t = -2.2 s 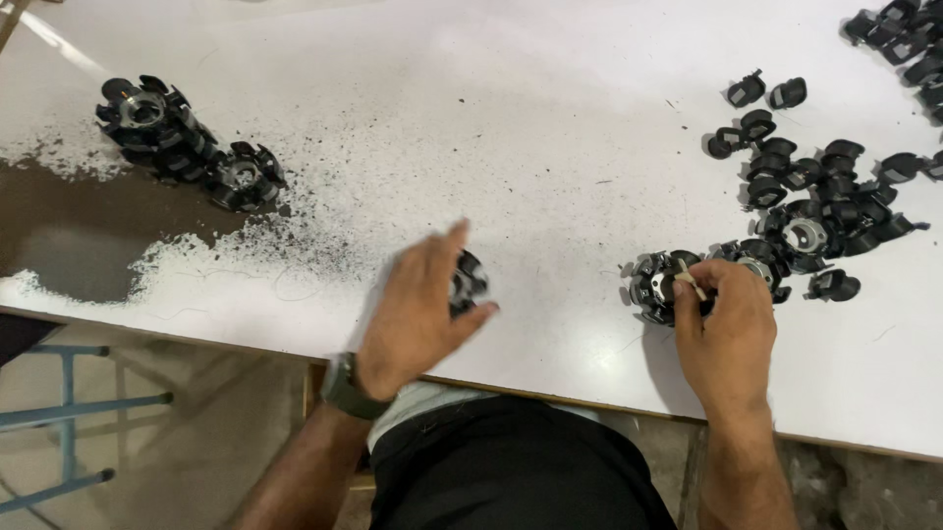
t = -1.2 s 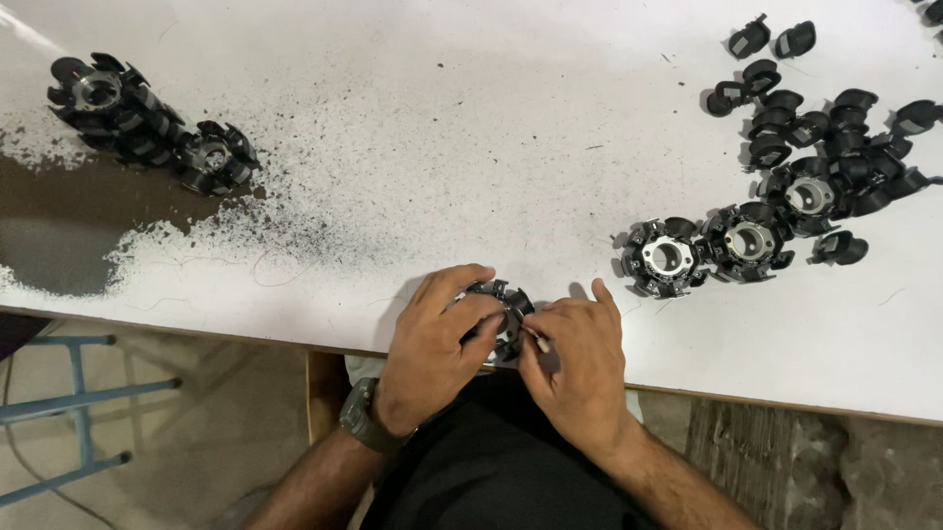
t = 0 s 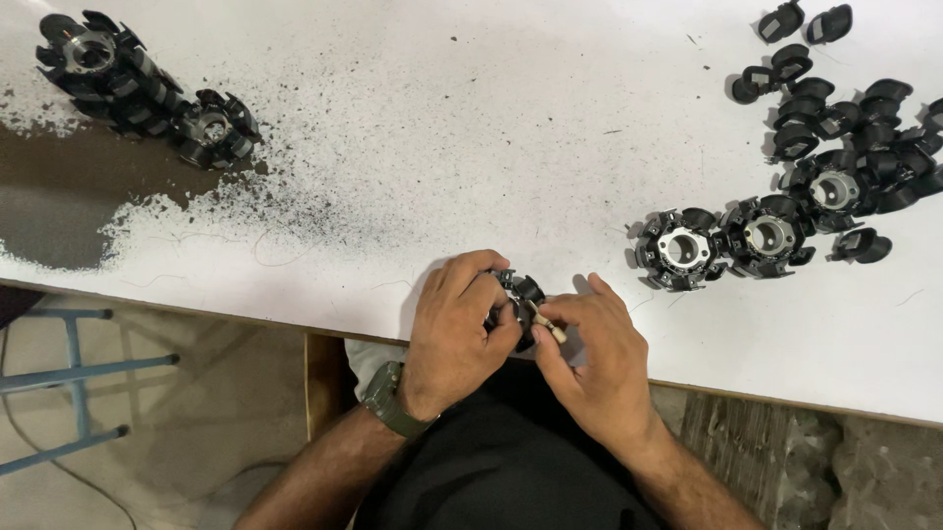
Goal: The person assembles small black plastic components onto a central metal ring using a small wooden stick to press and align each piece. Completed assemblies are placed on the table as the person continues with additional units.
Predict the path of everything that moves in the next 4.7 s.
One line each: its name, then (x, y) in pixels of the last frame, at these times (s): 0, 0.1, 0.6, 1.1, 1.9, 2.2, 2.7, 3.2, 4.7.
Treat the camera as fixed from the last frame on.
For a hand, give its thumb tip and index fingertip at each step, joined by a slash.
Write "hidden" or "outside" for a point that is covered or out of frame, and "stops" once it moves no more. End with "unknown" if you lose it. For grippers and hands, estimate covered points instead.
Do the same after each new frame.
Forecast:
small blade tool with pale handle: (548, 325) (546, 326) (526, 312) (536, 329) (548, 307) (552, 330) (541, 329) (520, 316) hidden
black stator with metal ring: (507, 309) (507, 310) (506, 308) (507, 308) (504, 314) (512, 318) (509, 318) (509, 316) (691, 250)
black stator with metal ring: (681, 249) (681, 249) (681, 249) (681, 249) (681, 249) (681, 249) (681, 249) (681, 249) (804, 224)
black stator with metal ring: (831, 190) (831, 190) (831, 190) (831, 190) (831, 190) (831, 190) (831, 190) (831, 190) (765, 246)
left hand: (507, 310)/(498, 305) (504, 310)/(496, 306) (500, 310)/(496, 303) (498, 313)/(492, 305) (495, 317)/(500, 301) (499, 300)/(501, 285) (485, 312)/(483, 299) (484, 315)/(484, 303) (721, 316)/(744, 225)
right hand: (539, 331)/(547, 311) (535, 331)/(544, 311) (526, 325)/(525, 308) (531, 333)/(530, 316) (541, 310)/(544, 292) (536, 330)/(542, 313) (529, 329)/(529, 313) (520, 323)/(519, 312) (739, 285)/(794, 254)

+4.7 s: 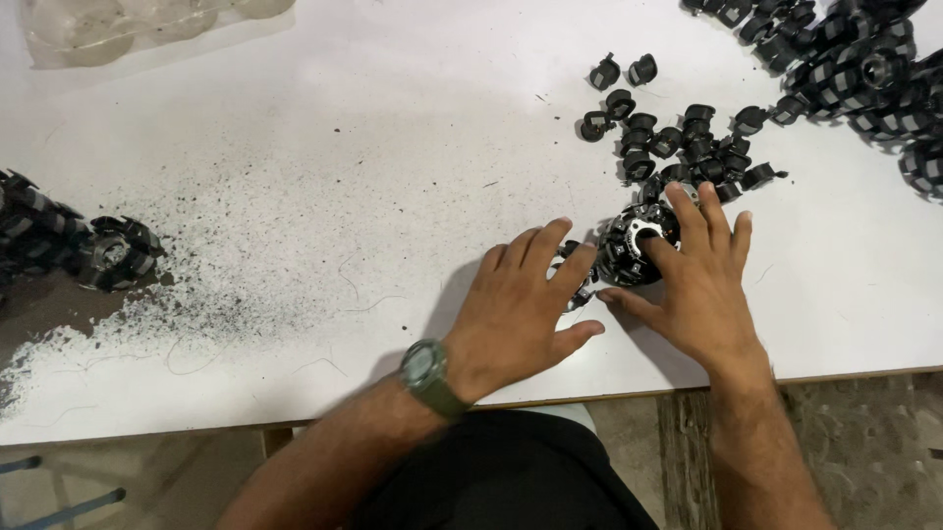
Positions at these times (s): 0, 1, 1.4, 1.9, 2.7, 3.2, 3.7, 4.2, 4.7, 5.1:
small blade tool with pale handle: hidden (490, 312) (490, 312) (490, 312) (490, 312) (490, 312) (478, 325) (487, 333) (501, 334) (512, 330)
black stator with metal ring: (567, 275) (588, 341) (607, 315) (601, 313) (601, 313) (641, 293) (720, 237) stops
black stator with metal ring: (645, 236) (794, 305) outside hidden hidden hidden hidden hidden hidden hidden
black stator with metal ring: (637, 247) (771, 308) (932, 163) hidden hidden hidden hidden hidden hidden hidden
black stator with metal ring: (629, 258) (751, 311) (904, 176) hidden hidden hidden hidden hidden hidden hidden
black stator with metal ring: outside outside outside outside outside outside outside (20, 174) (260, 239) (408, 354)
black stator with metal ring: (29, 236) (29, 236) (29, 236) (29, 236) (29, 236) (29, 236) (29, 236) (49, 202) (250, 255) (256, 255)
black stator with metal ring: (57, 246) (57, 246) (57, 246) (57, 246) (57, 246) (57, 246) (57, 246) (87, 217) (265, 264) hidden
bunch of small black plastic pieces: (675, 137) (675, 137) (675, 137) (675, 137) outside (599, 12) stops
small black plastic bobbin: (709, 240) (709, 240) (715, 241) (770, 154) hidden hidden hidden hidden hidden hidden
left hand: (588, 330)/(582, 250) (587, 393)/(622, 336) (583, 390)/(594, 307) (443, 419)/(431, 355) (374, 390)/(359, 350) (378, 391)/(366, 353) (188, 334)/(159, 310) (10, 141)/outside (268, 285)/(265, 183) (415, 389)/(398, 279)
right hand: (613, 297)/(647, 262) (730, 342)/(781, 318) (710, 284)/(752, 253) (715, 152)/(777, 114) (575, 49)/outside (604, 324)/(613, 274) (481, 348)/(497, 312) (488, 340)/(501, 327) (505, 341)/(513, 329) (519, 338)/(529, 328)

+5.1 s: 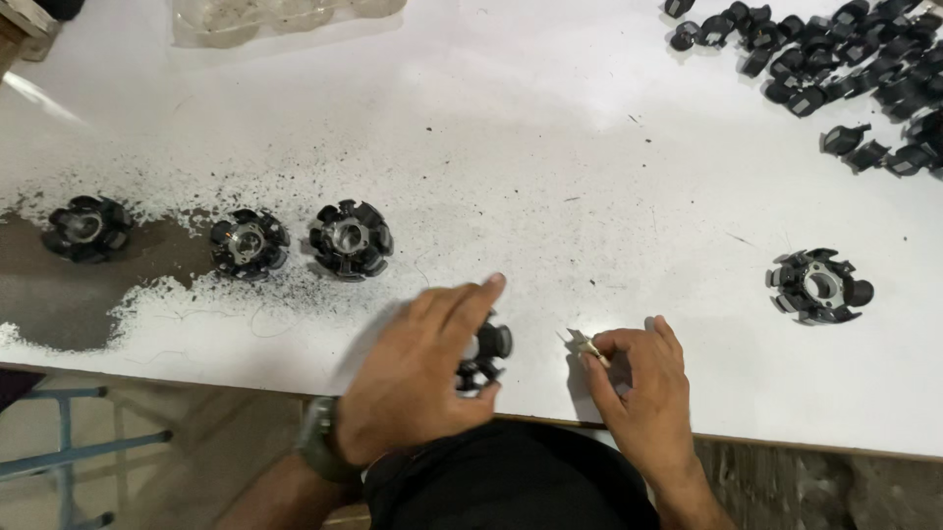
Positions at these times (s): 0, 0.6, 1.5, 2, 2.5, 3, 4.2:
small blade tool with pale handle: (588, 347) (547, 372) (542, 380) (539, 375) (527, 377) (535, 376) (545, 359)
black stator with metal ring: (469, 353) (501, 364) (502, 374) (503, 371) stops
left hand: (487, 389)/(488, 279) (509, 369)/(504, 343) (506, 373)/(501, 356) (513, 369)/(509, 358) (501, 368)/(494, 363) (487, 369)/(468, 357) (487, 353)/(489, 340)
right hand: (590, 357)/(602, 348) (542, 380)/(555, 363) (534, 387)/(538, 371) (530, 382)/(535, 365) (521, 385)/(524, 367) (529, 379)/(539, 364) (534, 364)/(540, 351)

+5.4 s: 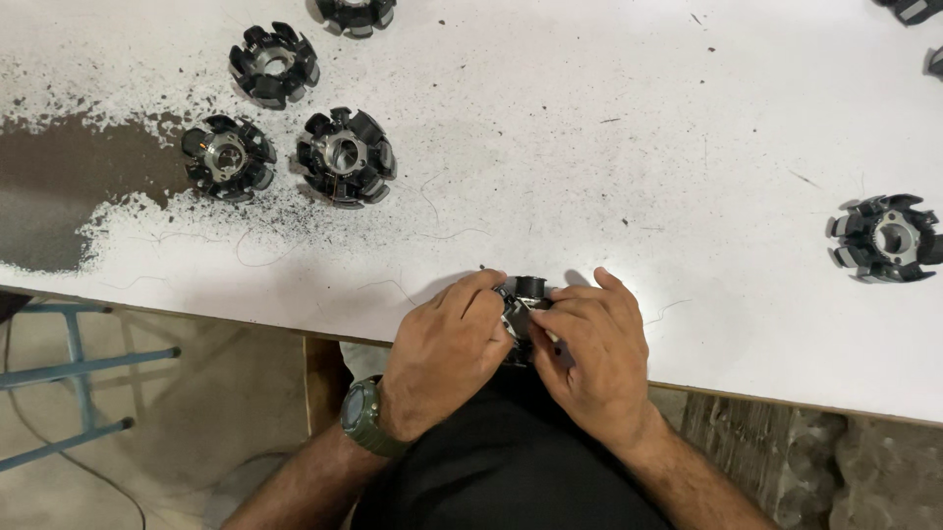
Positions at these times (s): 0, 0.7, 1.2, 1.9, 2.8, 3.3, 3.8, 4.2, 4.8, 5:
small blade tool with pale handle: (542, 325) (549, 308) (665, 294) (577, 312) (558, 326) (561, 322) (548, 324) (543, 324) (560, 312) (562, 311)
black stator with metal ring: (516, 318) (538, 308) (719, 185) stops
black stator with metal ring: (345, 155) (345, 155) (371, 170) (520, 302) (512, 306) (516, 304) (511, 306) stops
left hand: (494, 320)/(488, 310) (505, 311)/(502, 302) (418, 220)/(362, 89) (506, 309)/(493, 309) (508, 309)/(506, 295) (522, 304)/(511, 301) (510, 308)/(505, 303) (509, 315)/(498, 307) (500, 301)/(491, 279) (502, 297)/(503, 283)
right hand: (533, 330)/(540, 316) (549, 320)/(555, 313) (657, 302)/(684, 292) (563, 315)/(572, 301) (545, 328)/(549, 310) (546, 323)/(557, 311) (533, 325)/(540, 310) (534, 329)/(538, 314) (544, 311)/(555, 298) (547, 308)/(557, 297)

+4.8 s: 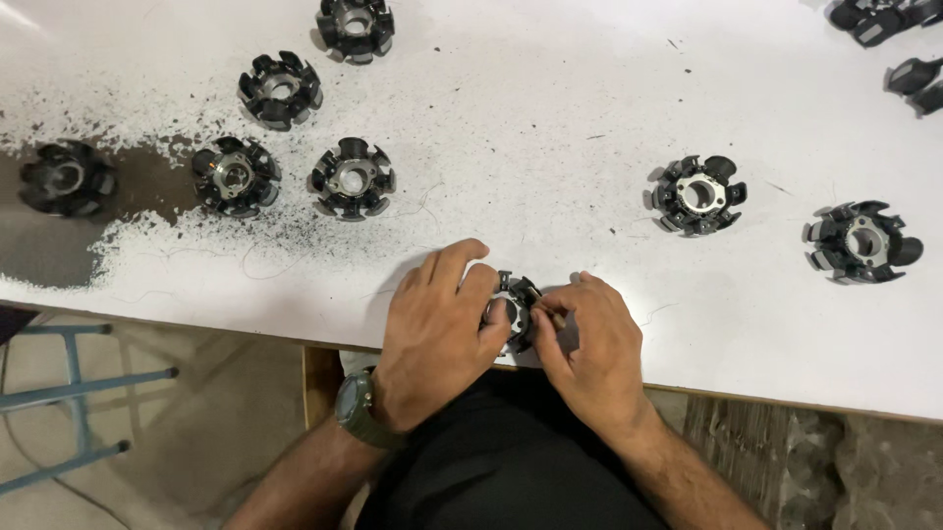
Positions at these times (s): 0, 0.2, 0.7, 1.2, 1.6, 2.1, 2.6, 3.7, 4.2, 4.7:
small blade tool with pale handle: (553, 314) (554, 313) (558, 306) (560, 317) (546, 328) (531, 334) (617, 291) (543, 316) (535, 326) (534, 323)
black stator with metal ring: (501, 314) (502, 313) (506, 317) (515, 324) (514, 325) (508, 325) (583, 282) (657, 243) stops
black stator with metal ring: (352, 180) (352, 180) (352, 180) (352, 180) (352, 180) (352, 180) (352, 180) (489, 301) (498, 304) (499, 308)
left hand: (496, 305)/(487, 284) (498, 300)/(498, 287) (505, 308)/(508, 289) (506, 309)/(505, 294) (497, 318)/(495, 303) (492, 331)/(481, 326) (421, 259)/(375, 208) (455, 320)/(445, 299) (499, 311)/(496, 283) (490, 313)/(485, 289)
right hand: (538, 314)/(548, 300) (540, 311)/(550, 300) (544, 311)/(553, 296) (544, 318)/(553, 304) (532, 332)/(537, 315) (519, 334)/(525, 321) (595, 281)/(607, 272) (533, 317)/(537, 299) (527, 327)/(532, 309) (524, 320)/(530, 306)

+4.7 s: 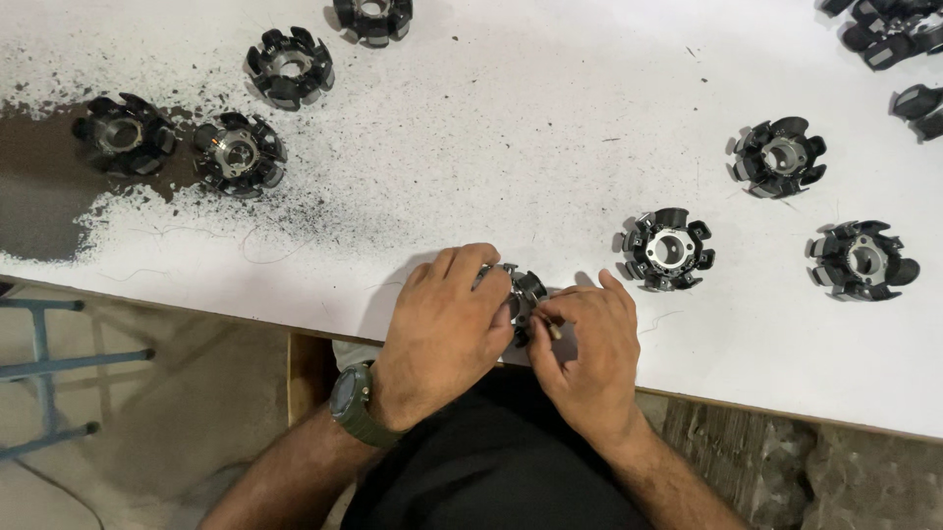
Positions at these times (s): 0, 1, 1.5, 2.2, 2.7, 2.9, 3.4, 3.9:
small blade tool with pale handle: (548, 324) (554, 321) (547, 325) (535, 320) (567, 308) (556, 316) (558, 312) (545, 319)
left hand: (504, 311)/(501, 286) (517, 305)/(512, 291) (510, 307)/(503, 302) (501, 310)/(498, 303) (488, 311)/(473, 283) (506, 303)/(508, 276) (509, 312)/(515, 287) (498, 305)/(500, 289)
right hand: (537, 320)/(546, 306) (543, 321)/(552, 305) (536, 324)/(541, 307) (527, 321)/(528, 304) (560, 313)/(571, 299) (547, 315)/(552, 305) (548, 312)/(556, 297) (537, 321)/(543, 308)

